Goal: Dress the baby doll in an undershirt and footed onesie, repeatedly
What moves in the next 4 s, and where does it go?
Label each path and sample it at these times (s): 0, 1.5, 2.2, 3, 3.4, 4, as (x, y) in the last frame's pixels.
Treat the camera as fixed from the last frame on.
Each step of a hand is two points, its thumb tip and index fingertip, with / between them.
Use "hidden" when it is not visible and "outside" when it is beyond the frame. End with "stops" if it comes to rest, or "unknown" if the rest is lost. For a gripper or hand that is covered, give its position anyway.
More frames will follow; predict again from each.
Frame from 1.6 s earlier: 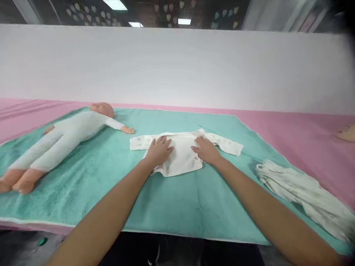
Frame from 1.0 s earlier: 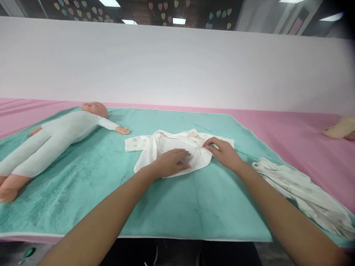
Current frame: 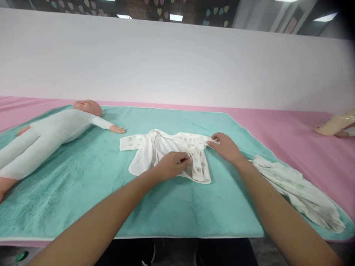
left hand: (190, 160)/(189, 167) (173, 151)/(174, 145) unknown
right hand: (208, 142)/(212, 141) (192, 146)/(195, 149) (185, 153)/(195, 157) (203, 151)/(203, 150) (199, 147)/(201, 153) (183, 169)/(176, 160)

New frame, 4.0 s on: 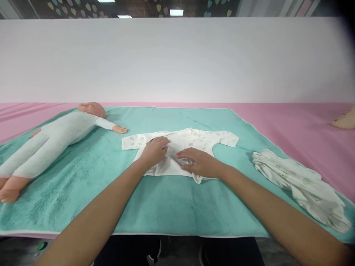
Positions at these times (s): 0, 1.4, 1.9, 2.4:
white printed baby undershirt: (180, 151) (189, 152) (192, 154) (192, 154)
baby doll with white cloth body: (60, 133) (60, 133) (64, 133) (54, 139)
left hand: (166, 146)/(171, 142) (97, 135)/(98, 127) (55, 127)/(60, 136) (22, 143)/(37, 128)
right hand: (183, 167)/(176, 158) (127, 162)/(135, 169) (72, 129)/(80, 126) unknown

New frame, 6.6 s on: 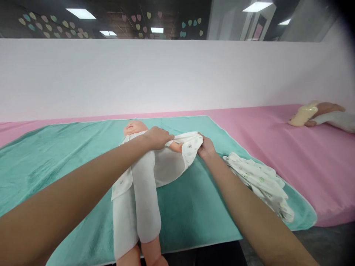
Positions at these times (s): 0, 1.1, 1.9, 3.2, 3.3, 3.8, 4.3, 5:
white printed baby undershirt: (166, 157) (146, 156) (147, 160) (145, 158) (147, 157) (149, 157) stops
baby doll with white cloth body: (139, 170) (143, 176) (141, 178) stops
left hand: (165, 145)/(167, 144) (136, 145)/(136, 146) outside (126, 142)/(128, 140) (121, 152)/(121, 146) (92, 167)/(90, 168) (77, 166)/(78, 165) (115, 160)/(115, 152)
right hand: (196, 132)/(197, 135) (157, 160)/(157, 160) (156, 148)/(159, 151) (142, 138)/(139, 135) (161, 143)/(161, 136) (192, 144)/(193, 144) (199, 140)/(198, 140) (172, 147)/(172, 140)

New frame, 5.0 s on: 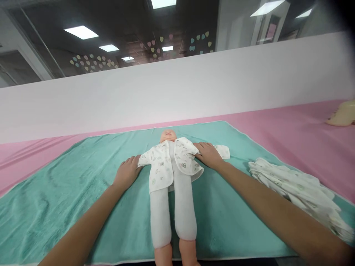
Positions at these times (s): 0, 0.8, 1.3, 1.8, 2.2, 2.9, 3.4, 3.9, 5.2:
white printed baby onesie pants: (300, 191) (300, 191) (300, 191) (289, 188) (323, 236) hidden hidden hidden hidden
left hand: (144, 165)/(142, 157) (122, 168)/(128, 162) (121, 168)/(124, 168) (120, 167)/(120, 161) (190, 195)/(192, 168) unknown
right hand: (193, 153)/(193, 146) (186, 166)/(189, 161) (174, 170)/(172, 168) (287, 183)/(284, 180) (299, 148)/(289, 159) unknown

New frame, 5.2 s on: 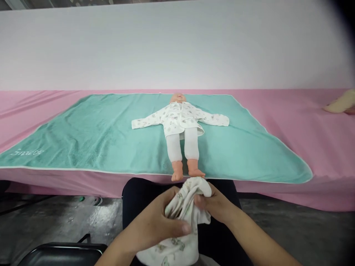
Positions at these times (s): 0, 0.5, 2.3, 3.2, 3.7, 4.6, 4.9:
baby doll with white cloth body: (181, 132) (181, 132) (181, 132) (181, 132) (186, 129) (184, 125) (184, 121)
white printed baby onesie pants: (183, 222) (189, 217) (204, 201) (218, 175) (217, 158) (206, 148) (204, 143)
left hand: (191, 222)/(192, 201) (186, 208)/(191, 203) unknown
right hand: (196, 197)/(187, 196) (212, 227)/(181, 205) (200, 210)/(194, 192) (210, 159)/(202, 156) (210, 153)/(203, 142) (221, 144)/(220, 138) (215, 134)/(205, 129)

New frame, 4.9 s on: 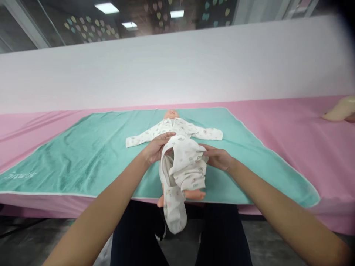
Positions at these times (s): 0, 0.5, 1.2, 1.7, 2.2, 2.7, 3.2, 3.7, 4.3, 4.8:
white printed baby onesie pants: (182, 170) (182, 164) (188, 168) (182, 171) (175, 169) (169, 172) (173, 170) (173, 169) (174, 169) (177, 168)
left hand: (175, 139)/(177, 136) (165, 152)/(173, 152) (186, 134)/(192, 132) (170, 137)/(175, 137) (167, 147)/(173, 147) (159, 142)/(165, 147) (156, 143)/(165, 146) (159, 144)/(168, 143) (161, 147)/(166, 145) (163, 146)/(166, 137)
right hand: (202, 153)/(193, 148) (208, 135)/(210, 139) (193, 144)/(188, 145) (180, 146)/(177, 146) unknown

